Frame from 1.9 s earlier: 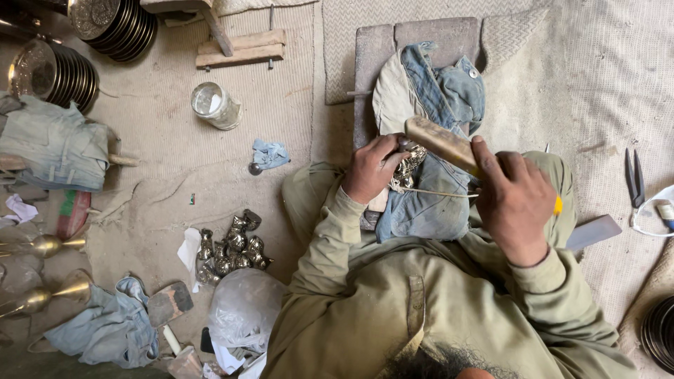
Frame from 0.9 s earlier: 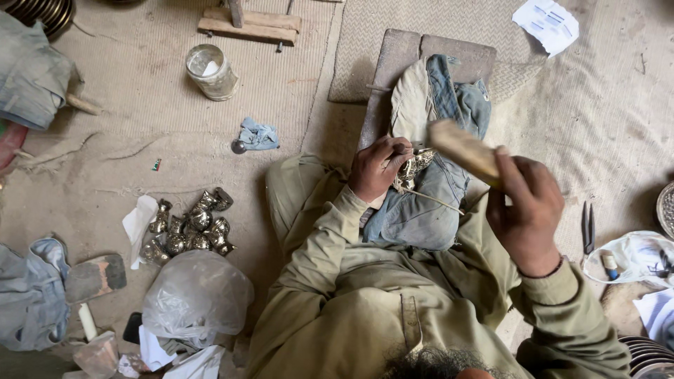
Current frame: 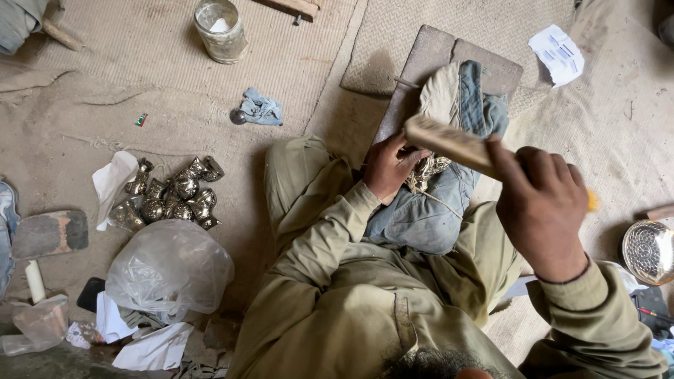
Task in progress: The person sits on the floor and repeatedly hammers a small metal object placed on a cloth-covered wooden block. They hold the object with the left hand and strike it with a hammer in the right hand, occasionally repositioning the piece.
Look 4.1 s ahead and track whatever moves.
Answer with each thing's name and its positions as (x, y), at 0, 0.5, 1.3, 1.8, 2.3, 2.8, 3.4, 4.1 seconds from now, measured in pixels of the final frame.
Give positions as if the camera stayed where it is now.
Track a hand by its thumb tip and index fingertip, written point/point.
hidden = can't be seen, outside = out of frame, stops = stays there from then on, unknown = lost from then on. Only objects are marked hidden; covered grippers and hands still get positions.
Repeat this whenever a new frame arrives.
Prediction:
wooden striking stick with yellow handle: (493, 160) (500, 163) (489, 145) (487, 135) (501, 150) (495, 129) (505, 143) (507, 156)
small steel chisel: (405, 148) (406, 146) (418, 137) (419, 134) (421, 136) stops
left hand: (425, 152)/(419, 136) (428, 152)/(422, 140) (431, 149)/(423, 140) (433, 150)/(422, 142) (434, 151)/(426, 141) (431, 150)/(428, 133) (434, 153)/(431, 135) (433, 153)/(433, 137)
right hand: (517, 168)/(493, 134) (508, 170)/(483, 137) (517, 155)/(494, 128) (517, 150)/(496, 124) (521, 159)/(491, 125) (525, 141)/(507, 111) (526, 146)/(504, 126) (530, 167)/(510, 137)

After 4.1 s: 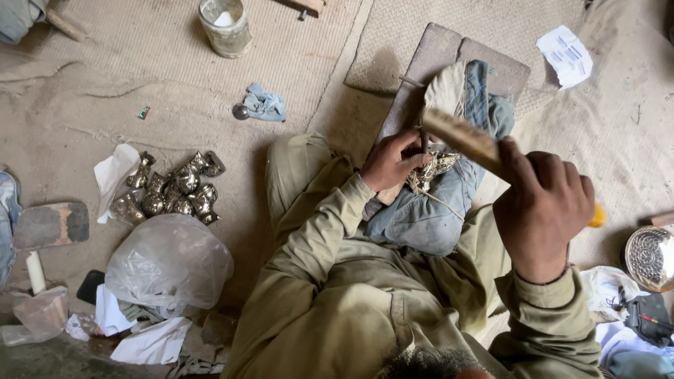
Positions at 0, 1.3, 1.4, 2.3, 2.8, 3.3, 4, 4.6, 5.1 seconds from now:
wooden striking stick with yellow handle: (505, 162) (504, 186) (509, 183) (508, 177) (503, 187) (499, 194) (487, 224) (493, 170) (496, 179)
small steel chisel: (424, 141) (429, 156) (430, 155) (432, 156) (427, 153) (418, 159) (436, 157) (444, 159) (447, 161)
small engraved brass vase: (434, 167) (434, 167) (434, 167) (434, 167) (434, 167) (434, 167) (445, 176) (450, 187) (446, 186)
left hand: (432, 158)/(432, 142) (434, 172)/(442, 142) (433, 172)/(441, 144) (432, 172)/(438, 156) (432, 171)/(433, 159) (424, 173)/(426, 162) (426, 170)/(430, 161) (446, 172)/(452, 160) (444, 171)/(452, 161)
right hand: (528, 174)/(510, 144) (514, 196)/(516, 182) (512, 196)/(520, 188) (525, 186)/(524, 180) (518, 188)/(514, 183) (510, 203)/(514, 194) (459, 230)/(466, 227) (460, 179)/(470, 174) (466, 192)/(481, 185)

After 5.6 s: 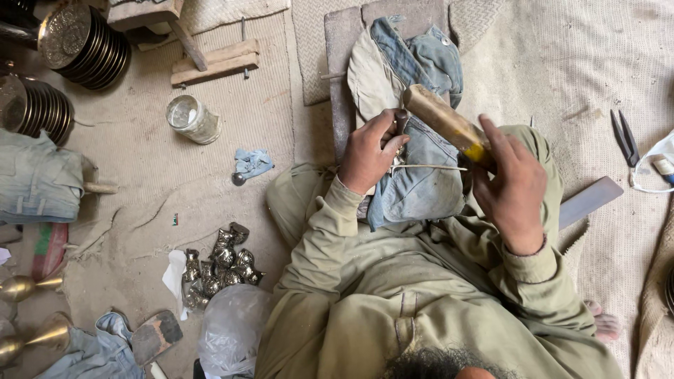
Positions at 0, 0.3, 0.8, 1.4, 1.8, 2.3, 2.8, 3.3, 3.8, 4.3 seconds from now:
wooden striking stick with yellow handle: (461, 135) (470, 136) (470, 142) (482, 131) (482, 133) (478, 141) (483, 151) (483, 139) (493, 148) (463, 175)
small steel chisel: (399, 123) (399, 124) (399, 123) (400, 124) (403, 127) (404, 136) (404, 139) (400, 142) (397, 146) (365, 129)
left hand: (406, 138)/(398, 117) (407, 136)/(400, 113) (405, 135)/(398, 112) (406, 136)/(399, 116) (408, 146)/(406, 118) (407, 154)/(408, 130) (405, 154)/(406, 126) (406, 156)/(410, 137) (400, 158)/(404, 143) (376, 134)/(372, 133)
right hand: (481, 164)/(485, 120) (493, 158)/(484, 122) (494, 149)/(484, 128) (509, 144)/(498, 120) (512, 145)/(498, 117) (509, 146)/(487, 129) (469, 156)/(470, 126) (513, 149)/(487, 127) (521, 150)/(496, 121) (464, 175)/(471, 146)

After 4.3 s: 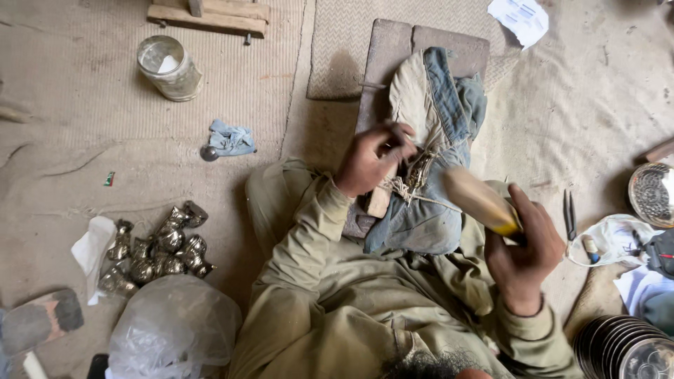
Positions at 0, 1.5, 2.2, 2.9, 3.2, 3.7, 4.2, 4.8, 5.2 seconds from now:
wooden striking stick with yellow handle: (495, 213) (496, 178) (491, 173) (490, 184) (492, 175) (514, 178) (484, 189) (502, 183) (518, 180)
small steel chisel: (400, 141) (401, 142) (404, 143) (405, 147) (405, 147) (419, 146) (413, 156) (434, 146) (401, 146)
left hand: (411, 149)/(406, 147) (420, 147)/(412, 126) (423, 146)/(416, 132) (421, 149)/(418, 133) (421, 152)/(415, 141) (427, 156)/(426, 140) (426, 159)/(422, 146) (435, 153)/(444, 135) (413, 143)/(418, 138)
right hand: (493, 212)/(512, 188) (501, 218)/(525, 198) (500, 224)/(523, 201) (499, 226)/(521, 204) (505, 225)/(530, 204) (520, 230)/(553, 222) (500, 236)/(529, 227) (509, 228)/(540, 217) (483, 227)/(504, 208)

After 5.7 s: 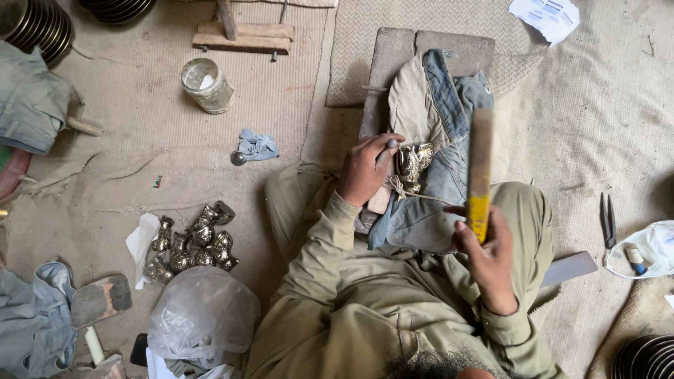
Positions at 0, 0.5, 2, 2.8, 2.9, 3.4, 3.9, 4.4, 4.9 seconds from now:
wooden striking stick with yellow handle: (479, 181) (453, 175) (458, 151) (473, 150) (490, 144) (470, 134) (462, 130) (463, 133) (460, 151)
small steel chisel: (386, 148) (377, 143) (395, 139) (395, 134) (397, 131) (396, 133) (395, 137) stops
left hand: (393, 145)/(398, 139) (390, 138)/(391, 127) (409, 142)/(400, 124) (409, 141)/(397, 136) (407, 144)/(398, 127) (408, 145)/(401, 126) (407, 148)/(400, 131) (408, 151)/(400, 139) (412, 154)/(397, 151)
right hand: (460, 225)/(467, 208) (438, 216)/(436, 195) (496, 169)/(468, 140) (506, 161)/(484, 133) (508, 161)/(494, 126) (505, 155)/(480, 122) (500, 150)/(471, 121) (494, 149)/(466, 127) (499, 160)/(464, 132)

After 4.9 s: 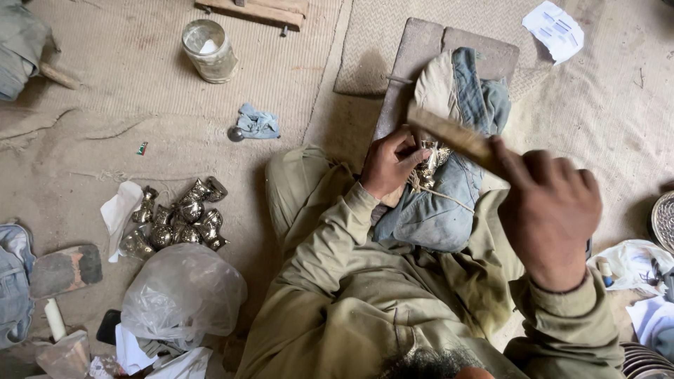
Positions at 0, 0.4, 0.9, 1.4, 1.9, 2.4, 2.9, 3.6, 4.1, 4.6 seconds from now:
wooden striking stick with yellow handle: (491, 158) (504, 160) (516, 195) (516, 198) (528, 204) (540, 180) (556, 179) (545, 154) (525, 155) (539, 146)
small steel chisel: (417, 138) (409, 131) (455, 149) (456, 132) (461, 144) (462, 149) (462, 144) (461, 150) (459, 150) (457, 159)
small engraved brass vase: (431, 160) (431, 160) (443, 170) (431, 179) stops
left hand: (430, 154)/(414, 149) (418, 138)/(416, 127) (439, 160)/(448, 145) (457, 147)/(460, 132) (463, 164)/(471, 136) (463, 166)/(469, 138) (460, 167)/(473, 138) (455, 170)/(467, 141) (454, 170)/(469, 147) (448, 180)/(465, 157)
right hand: (527, 172)/(501, 140) (530, 186)/(523, 150) (493, 217)/(505, 201) (493, 216)/(505, 200) (506, 217)/(523, 205) (567, 197)/(560, 170) (575, 185)/(568, 164) (553, 174)/(542, 149) (551, 167)/(541, 139) (538, 155)/(548, 126)

